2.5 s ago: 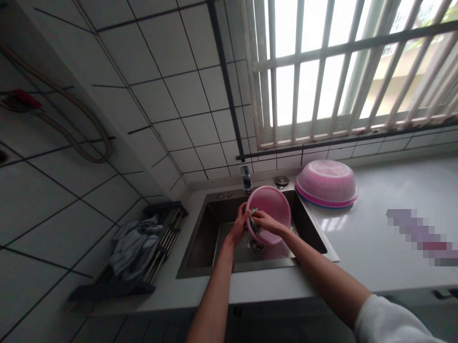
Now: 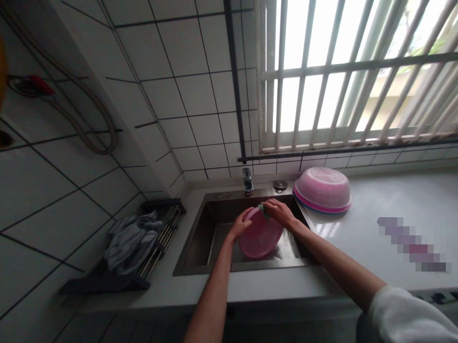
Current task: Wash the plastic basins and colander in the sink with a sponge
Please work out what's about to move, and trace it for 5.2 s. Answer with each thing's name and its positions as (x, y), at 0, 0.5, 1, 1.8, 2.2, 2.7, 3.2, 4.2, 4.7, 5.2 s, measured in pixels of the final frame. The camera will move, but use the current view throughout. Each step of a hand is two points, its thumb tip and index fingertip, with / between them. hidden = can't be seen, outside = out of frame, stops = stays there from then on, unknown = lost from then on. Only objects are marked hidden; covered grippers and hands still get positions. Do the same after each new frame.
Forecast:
small pink plastic basin: (260, 232) (256, 227) (257, 231) (254, 234) (258, 238) (258, 238) (258, 234) (260, 230) (254, 225) (255, 225)
green scouring sponge cloth: (263, 209) (255, 206) (253, 210) (253, 210) (251, 212) (250, 214) (255, 211) (270, 207) stops
left hand: (251, 224)/(254, 208) (242, 212)/(243, 205) (243, 218)/(250, 207) (242, 214)/(248, 208) (248, 213)/(252, 210) (247, 215)/(252, 211) (246, 217)/(249, 206) (240, 218)/(243, 207) (234, 213)/(236, 205) (236, 215)/(239, 206)
right hand: (266, 209)/(260, 207) (261, 209)/(253, 204) (260, 213)/(252, 209) (261, 211)/(255, 207) (260, 213)/(252, 208) (258, 214)/(250, 210) (262, 213)/(256, 210) (271, 209)/(267, 205) (272, 208)/(268, 206) (271, 207)/(266, 203)

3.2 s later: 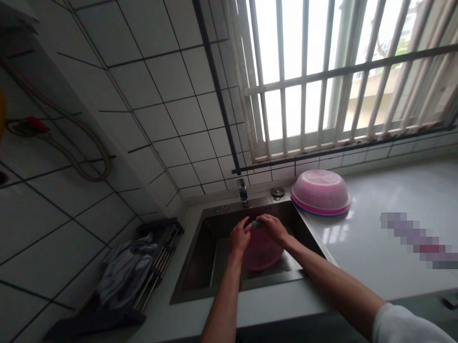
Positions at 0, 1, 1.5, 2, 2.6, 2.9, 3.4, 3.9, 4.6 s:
small pink plastic basin: (261, 248) (262, 242) (256, 237) (257, 238) (261, 241) (259, 250) (260, 250) (261, 254) (261, 244)
green scouring sponge cloth: (255, 223) (271, 217) (271, 217) (270, 216) (269, 216) (255, 223) (252, 222) (250, 231) (263, 220)
left hand: (247, 230)/(249, 218) (241, 232)/(243, 220) (234, 227)/(236, 219) (236, 229)/(239, 219) (239, 232)/(241, 220) (242, 228)/(246, 221) (244, 229)/(249, 222) (248, 230)/(251, 221) (241, 221)/(243, 228)
right hand: (263, 224)/(256, 221) (272, 219)/(267, 215) (272, 218)/(269, 216) (271, 217)/(266, 213) (271, 219)/(266, 215) (262, 223)/(256, 219) (263, 222)/(255, 217) (259, 228)/(251, 225) (265, 224)/(261, 220)

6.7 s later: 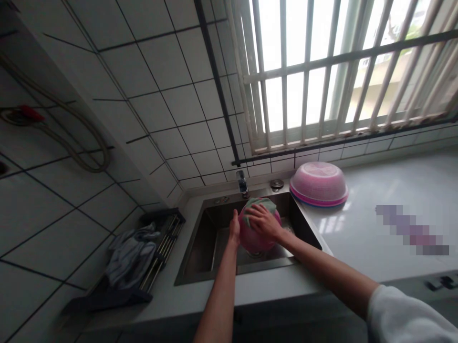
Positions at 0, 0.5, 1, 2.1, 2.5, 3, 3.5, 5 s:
small pink plastic basin: hidden (256, 226) (256, 225) (252, 238) (256, 229) (258, 230) (253, 236) (251, 236)
green scouring sponge cloth: (259, 207) (258, 208) (258, 209) (252, 217) (254, 218) (258, 220) (249, 225) (249, 228)
right hand: (250, 224)/(244, 220) (254, 217)/(248, 210) (261, 208)/(256, 202) (245, 232)/(237, 227) (254, 217)/(247, 213) (259, 214)/(252, 208) (251, 224)/(246, 214) (248, 232)/(238, 225)

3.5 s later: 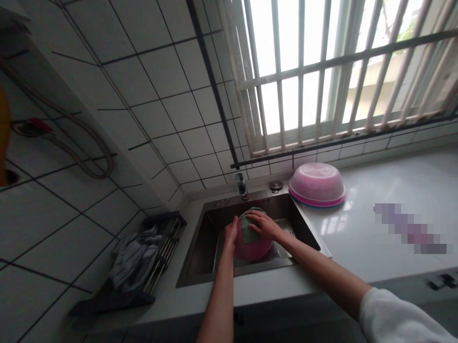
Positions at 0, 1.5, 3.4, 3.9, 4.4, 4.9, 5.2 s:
green scouring sponge cloth: (249, 227) (249, 230) (265, 220) (257, 223) (255, 222) (252, 221) (254, 216)
right hand: (251, 226)/(245, 216) (247, 234)/(238, 227) (262, 212)/(259, 206) (255, 220)/(250, 214) (256, 223)/(251, 210) (252, 221)/(246, 216) (250, 223)/(244, 217)

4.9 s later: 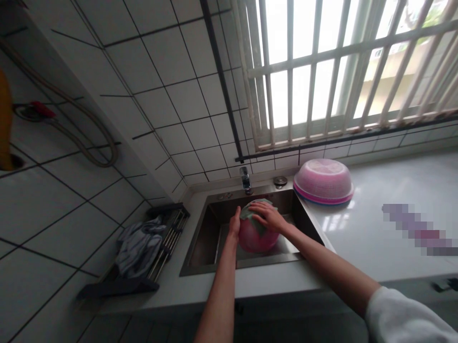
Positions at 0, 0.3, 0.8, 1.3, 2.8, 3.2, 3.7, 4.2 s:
small pink plastic basin: (258, 229) (259, 226) (257, 219) (256, 226) (256, 226) (250, 233) (257, 227) (259, 222)
green scouring sponge cloth: (255, 215) (257, 210) (269, 209) (253, 209) (255, 217) (252, 226) (260, 216) (268, 213)
right hand: (255, 215)/(249, 209) (254, 217)/(247, 210) (270, 199)/(266, 196) (254, 219)/(247, 210) (256, 218)/(249, 209) (249, 229)/(241, 221) (258, 214)/(252, 206) (265, 204)/(259, 198)

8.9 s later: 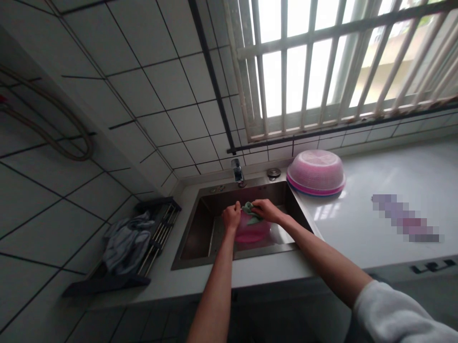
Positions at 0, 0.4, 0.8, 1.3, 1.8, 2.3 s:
small pink plastic basin: (252, 228) (249, 218) (257, 225) (244, 210) (256, 226) (248, 224)
green scouring sponge cloth: (251, 213) (265, 195) (264, 197) (244, 211) (253, 202) (257, 202)
left hand: (239, 203)/(241, 211) (228, 200)/(235, 212) (243, 207)/(245, 209) (236, 208)/(235, 206) (248, 208)/(247, 202) (238, 207)/(244, 200)
right hand: (251, 210)/(253, 214) (268, 188)/(267, 192) (266, 188)/(266, 190) (249, 215)/(247, 212) (260, 203)/(254, 200) (261, 203)/(257, 202)

